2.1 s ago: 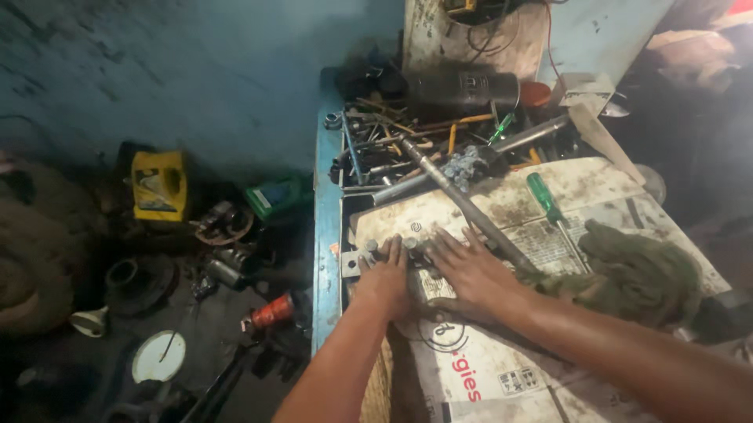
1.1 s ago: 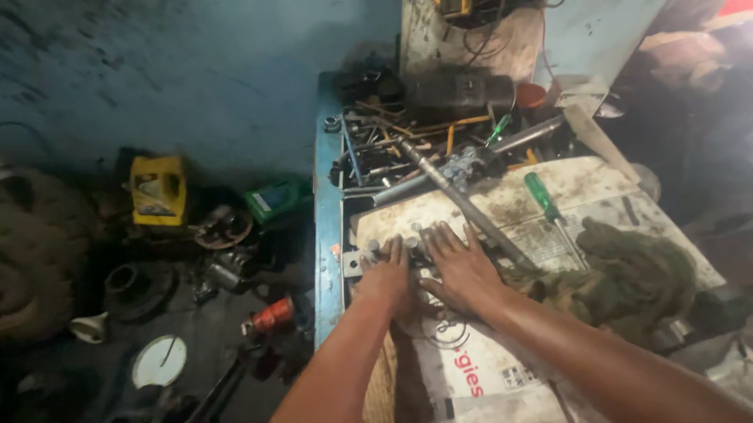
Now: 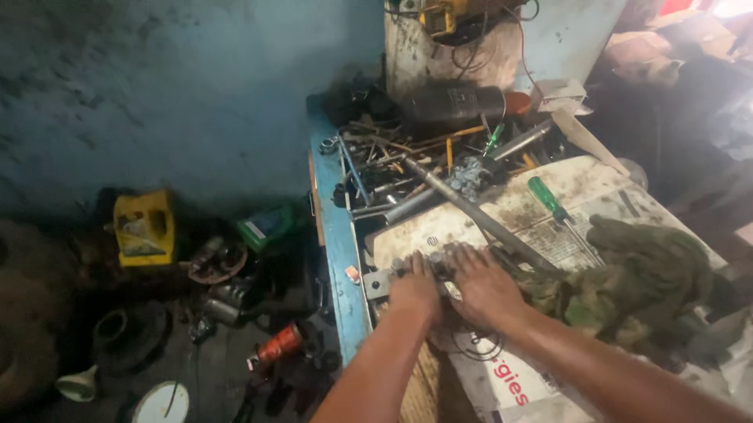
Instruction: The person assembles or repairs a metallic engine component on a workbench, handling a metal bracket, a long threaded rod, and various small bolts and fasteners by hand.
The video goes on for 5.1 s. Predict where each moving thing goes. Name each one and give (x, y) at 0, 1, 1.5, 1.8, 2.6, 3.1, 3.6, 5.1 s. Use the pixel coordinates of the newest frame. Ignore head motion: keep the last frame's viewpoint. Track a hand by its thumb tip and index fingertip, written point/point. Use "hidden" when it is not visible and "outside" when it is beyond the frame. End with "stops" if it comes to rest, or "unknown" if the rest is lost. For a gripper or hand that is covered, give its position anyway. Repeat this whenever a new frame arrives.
flat metal bracket with bolts: (419, 271) (414, 267) (413, 270) (429, 268) (431, 271) (429, 266) (450, 278) (418, 276)
left hand: (426, 286)/(421, 244) (422, 308)/(420, 256) (413, 321)/(356, 283) (438, 333)/(384, 288) (396, 310)/(393, 289) (401, 310)/(391, 277) (426, 295)/(420, 265) (386, 316)/(389, 288)
right hand: (450, 293)/(453, 260) (448, 307)/(452, 269) (432, 303)/(453, 252) (440, 286)/(459, 245) (476, 273)/(459, 249) (476, 262)/(474, 258) (491, 255)/(503, 245) (456, 290)/(445, 263)

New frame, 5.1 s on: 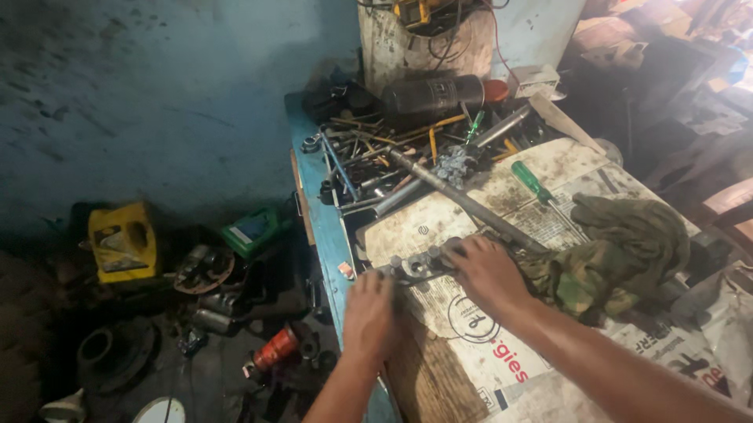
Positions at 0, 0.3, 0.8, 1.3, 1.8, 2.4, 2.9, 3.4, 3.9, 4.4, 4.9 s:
left hand: (391, 309)/(391, 280) (419, 299)/(420, 261) (426, 307)/(420, 264) (443, 318)/(420, 255) (425, 310)/(417, 259) (437, 313)/(421, 252) (433, 315)/(417, 255) (442, 322)/(418, 258) (438, 320)/(421, 259) (439, 322)/(414, 262) (439, 317)/(421, 253)
right hand: (458, 277)/(445, 252) (446, 293)/(455, 276) (445, 304)/(453, 275) (443, 308)/(451, 271) (435, 304)/(439, 259) (454, 316)/(462, 276) (448, 310)/(453, 258) (441, 302)/(446, 256) (451, 313)/(458, 273) (443, 304)/(453, 255) (439, 303)/(447, 259)

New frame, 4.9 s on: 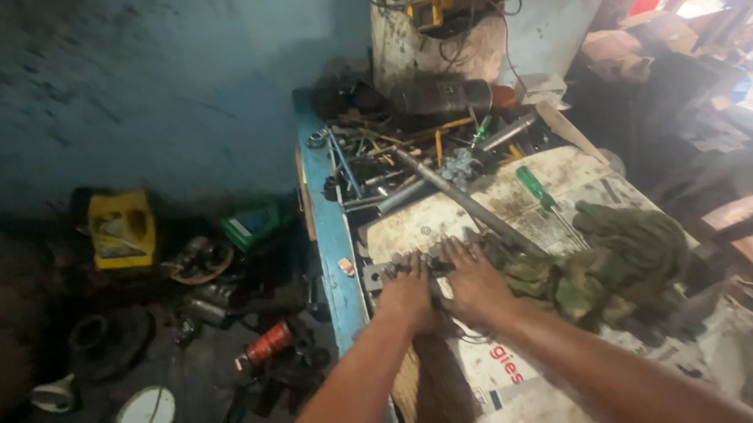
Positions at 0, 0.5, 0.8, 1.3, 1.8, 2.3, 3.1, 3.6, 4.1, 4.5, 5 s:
flat metal bracket with bolts: (416, 266) (416, 264) (418, 266) (416, 266) (420, 266) (418, 267) (420, 266) (421, 262) (422, 254) (422, 248) (431, 254)
left hand: (437, 316)/(423, 252) (433, 319)/(419, 256) (431, 303)/(421, 252) (435, 319)/(417, 256) (450, 339)/(419, 259) (446, 333)/(420, 258) (451, 337)/(417, 259) (424, 308)/(423, 257) (450, 320)/(423, 243) (441, 291)/(425, 234) (441, 292)/(431, 282)
right hand: (439, 302)/(449, 259) (446, 307)/(451, 261) (449, 308)/(456, 273) (447, 309)/(455, 257) (439, 301)/(451, 254) (448, 316)/(457, 274) (462, 285)/(461, 261) (451, 298)/(452, 271) (455, 300)/(459, 257) (464, 296)/(462, 260) (470, 297)/(461, 260)

